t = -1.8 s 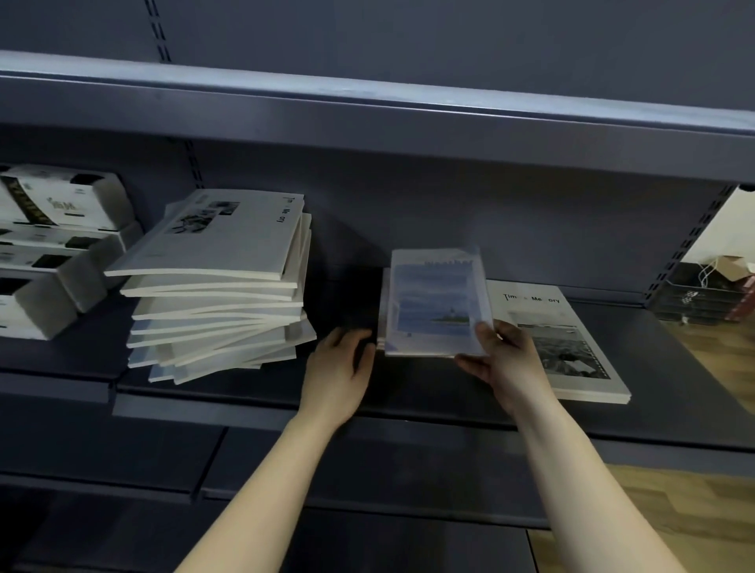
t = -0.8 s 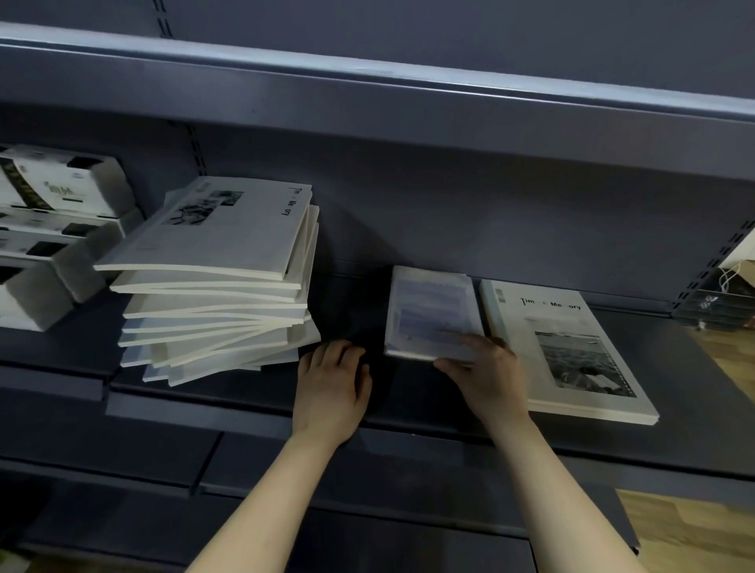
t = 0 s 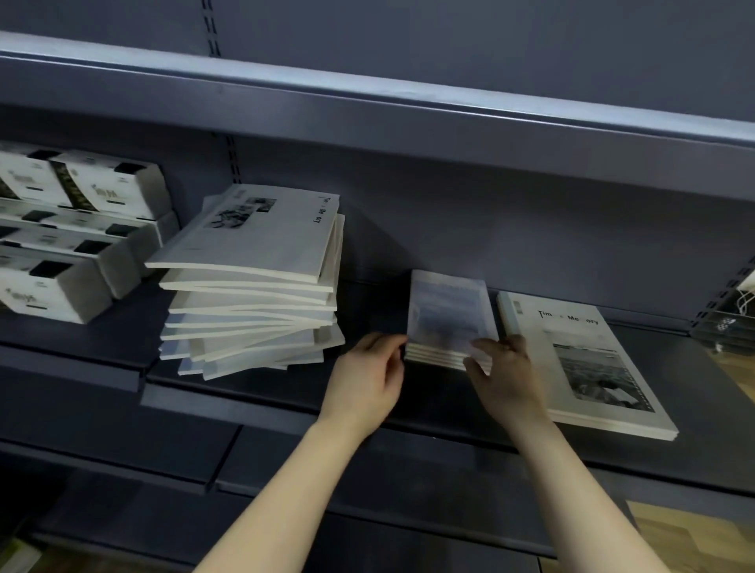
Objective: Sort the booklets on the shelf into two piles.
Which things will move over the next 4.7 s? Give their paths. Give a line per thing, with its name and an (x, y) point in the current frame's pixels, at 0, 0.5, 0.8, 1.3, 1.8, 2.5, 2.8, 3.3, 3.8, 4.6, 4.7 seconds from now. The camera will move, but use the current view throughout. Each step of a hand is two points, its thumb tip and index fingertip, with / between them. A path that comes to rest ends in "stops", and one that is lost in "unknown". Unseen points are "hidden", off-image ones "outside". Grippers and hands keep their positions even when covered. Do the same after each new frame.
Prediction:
large white booklet with photo collage: (254, 232) (262, 229) (263, 230) (284, 216) (504, 285) (589, 354) (573, 360) (582, 362) (579, 355) (588, 359) (588, 359)
left hand: (395, 357)/(406, 336) (215, 239)/(168, 258) (223, 238)/(173, 249) (211, 220)/(188, 204) (444, 319)/(431, 313) (484, 385)/(469, 390) (483, 387)/(468, 392) (481, 387)/(468, 393) (477, 389)/(470, 393) (239, 233)/(230, 232) (240, 225)/(203, 227)
right hand: (467, 359)/(473, 341) (435, 374)/(432, 374) (432, 378)/(430, 376) (455, 379)/(449, 377) (566, 339)/(555, 331) (658, 386)/(653, 382) (640, 406)/(661, 385) (597, 428)/(618, 392) (594, 417)/(614, 386) (447, 377)/(441, 363) (438, 374)/(433, 360)

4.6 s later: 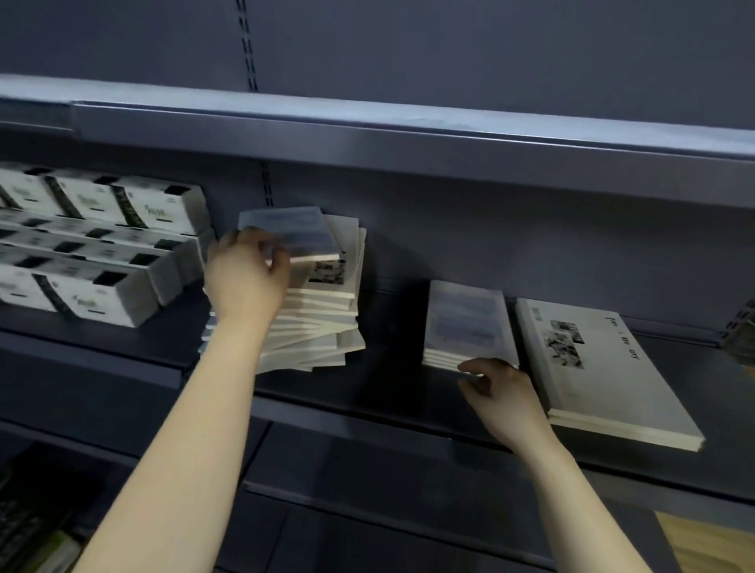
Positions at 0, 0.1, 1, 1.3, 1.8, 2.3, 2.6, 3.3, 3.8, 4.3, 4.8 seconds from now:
small blue Fine Day booklet: (289, 234) (290, 234) (281, 227) (342, 236) (465, 287) (482, 328) (478, 338) (469, 316) (475, 318) stops
large white Time Memory booklet with two photos: (319, 272) (319, 272) (319, 272) (319, 272) (319, 272) (319, 272) (319, 272) (319, 272) (319, 272) (319, 272) (298, 247)
left hand: (273, 246)/(265, 244) (273, 238)/(241, 240) (258, 246)/(250, 234) (307, 272)/(292, 243) (417, 324)/(412, 310) (406, 361)/(406, 344) (405, 362)/(404, 350) (405, 362)/(405, 354) (403, 363)/(412, 351) (270, 266)/(260, 257) (250, 245)/(227, 247)
right hand: (462, 381)/(457, 368) (453, 378)/(449, 365) (452, 389)/(445, 375) (456, 366)/(448, 360) (510, 329)/(506, 323) (527, 351)/(525, 348) (509, 364)/(520, 348) (475, 358)/(490, 342) (478, 355)/(487, 342) (442, 376)/(435, 369) (423, 378)/(416, 374)

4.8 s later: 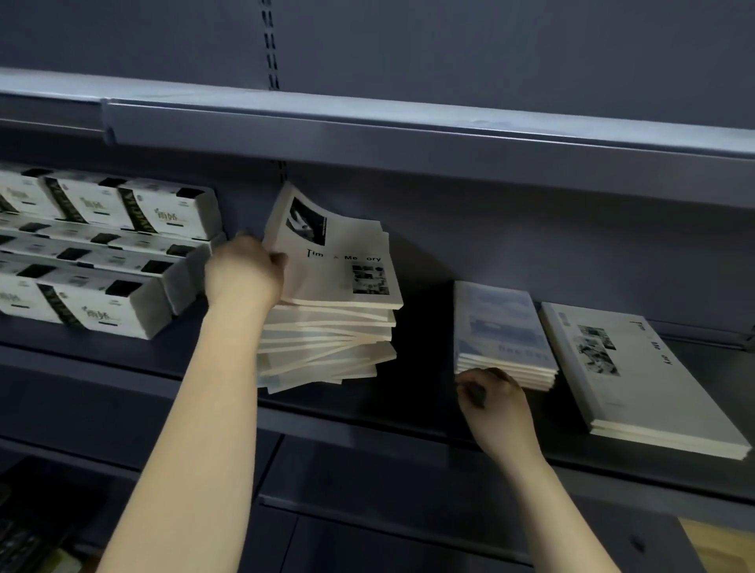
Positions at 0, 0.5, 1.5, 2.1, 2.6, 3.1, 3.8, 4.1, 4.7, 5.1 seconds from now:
large white Time Memory booklet with two photos: (330, 254) (454, 285) (654, 368) (633, 374) (635, 373) (637, 367) (640, 368) (646, 370) stops
left hand: (281, 252)/(256, 255) (406, 313)/(403, 312) (493, 392)/(487, 394) (488, 400)/(486, 398) (506, 405)/(508, 401) (506, 404)/(508, 402) (504, 409)/(505, 406) (504, 396)/(506, 387) (312, 269)/(263, 277) (321, 266)/(298, 265)
right hand: (462, 390)/(454, 385) (532, 335)/(522, 329) (751, 408)/(751, 395) (672, 447)/(679, 418) (679, 453)/(682, 415) (678, 443)/(677, 403) (665, 448)/(680, 410) (640, 432)/(653, 390) (505, 407)/(501, 396) (495, 415)/(491, 400)

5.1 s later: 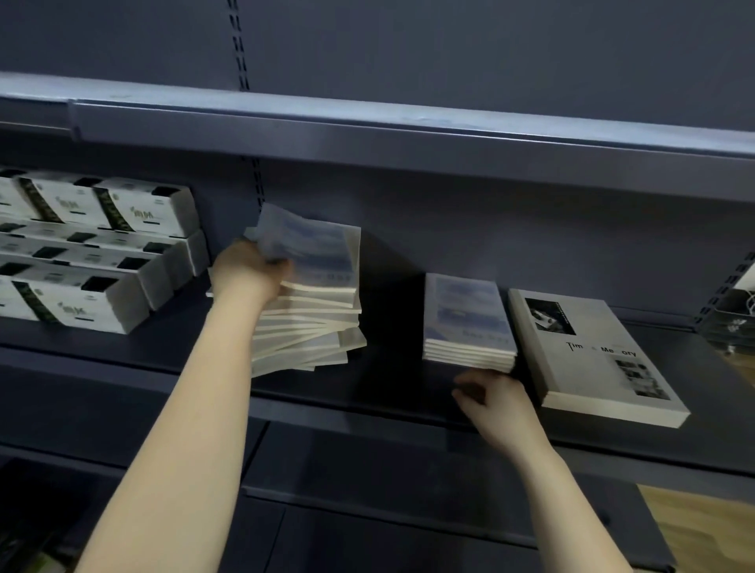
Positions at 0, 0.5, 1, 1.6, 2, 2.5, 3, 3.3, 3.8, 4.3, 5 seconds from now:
small blue Fine Day booklet: (307, 250) (446, 283) (476, 316) (473, 314) (470, 308) stops
large Time Memory booklet with blue spine: (314, 257) (314, 257) (314, 257) (314, 257) (314, 257) (314, 257) (314, 257) (314, 257) (298, 255) (356, 249) (549, 313)
left hand: (289, 258)/(267, 257) (420, 307)/(405, 298) (415, 355)/(411, 357) (413, 361)/(409, 364) (413, 362)/(410, 365) (413, 362)/(410, 364) (417, 362)/(416, 361) (367, 289)/(367, 283) (273, 269)/(239, 268) (306, 267)/(299, 259) (456, 340)/(470, 359)
right hand: (455, 393)/(453, 380) (491, 325)/(485, 307) (524, 329)/(524, 314) (483, 355)/(500, 336) (479, 350)/(491, 329) (489, 359)/(488, 326) (484, 365)/(486, 328) (459, 349)/(467, 323) (438, 353)/(435, 343) (457, 330)/(447, 334) (602, 361)/(603, 343)

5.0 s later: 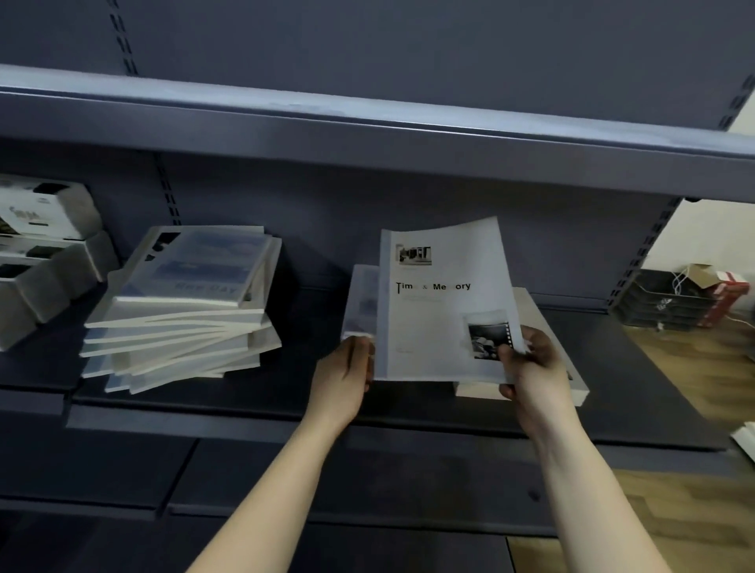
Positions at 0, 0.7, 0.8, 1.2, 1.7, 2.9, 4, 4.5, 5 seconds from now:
large Time Memory booklet with blue spine: (446, 305) (509, 344) (509, 343) (509, 343) (504, 333) (511, 334) stops
small blue Fine Day booklet: (195, 267) (195, 267) (195, 267) (195, 267) (195, 267) (195, 267) (218, 252) (346, 293) (395, 317)
left hand: (363, 337)/(377, 355) (412, 367)/(407, 379) (412, 369)/(407, 379) (412, 370)/(407, 378) (410, 369)/(406, 381) (384, 356)/(385, 354) (171, 256)/(158, 250) (306, 315)/(305, 308) (327, 346)/(318, 328)
right hand: (504, 349)/(505, 331) (574, 375)/(578, 367) (573, 380)/(581, 360) (539, 406)/(555, 369) (532, 391)/(549, 356) (468, 358)/(466, 337) (353, 389)/(350, 375) (388, 327)/(391, 321) (439, 337)/(444, 329)

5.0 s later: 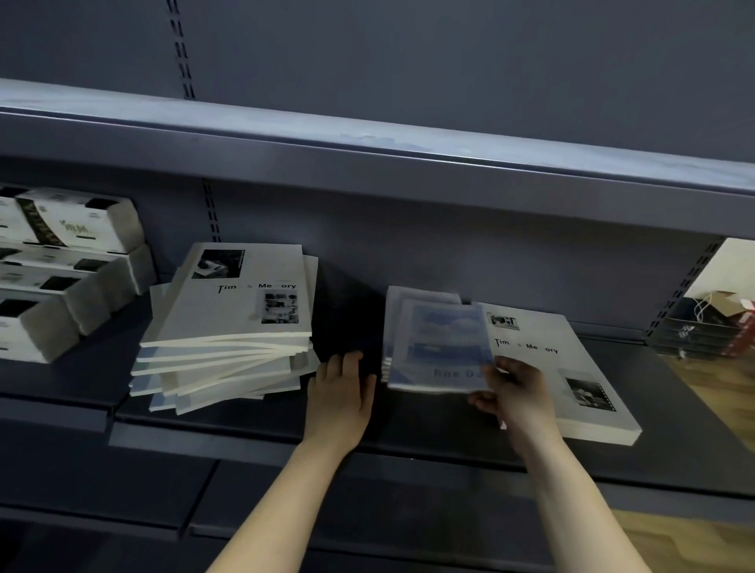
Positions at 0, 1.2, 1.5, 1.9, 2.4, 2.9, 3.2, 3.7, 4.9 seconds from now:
small blue Fine Day booklet: (441, 345) (425, 321) (425, 320) (431, 324) stops
large white Time Memory booklet with two photos: (236, 292) (236, 292) (236, 292) (236, 292) (245, 288) (269, 275) (371, 299) (495, 339) (553, 366)
left hand: (369, 372)/(359, 351) (371, 384)/(365, 378) (373, 384)/(368, 378) (371, 374)/(374, 367) (226, 304)/(169, 301) (207, 277)/(198, 262) (306, 322)/(304, 308) (440, 360)/(440, 353) (461, 408)/(459, 402)
right hand: (486, 367)/(489, 358) (437, 363)/(449, 346) (435, 360)/(443, 349) (435, 376)/(446, 346) (422, 399)/(417, 400) (428, 400)/(421, 404) (448, 368)/(435, 371) (554, 392)/(552, 377) (575, 428)/(589, 404)

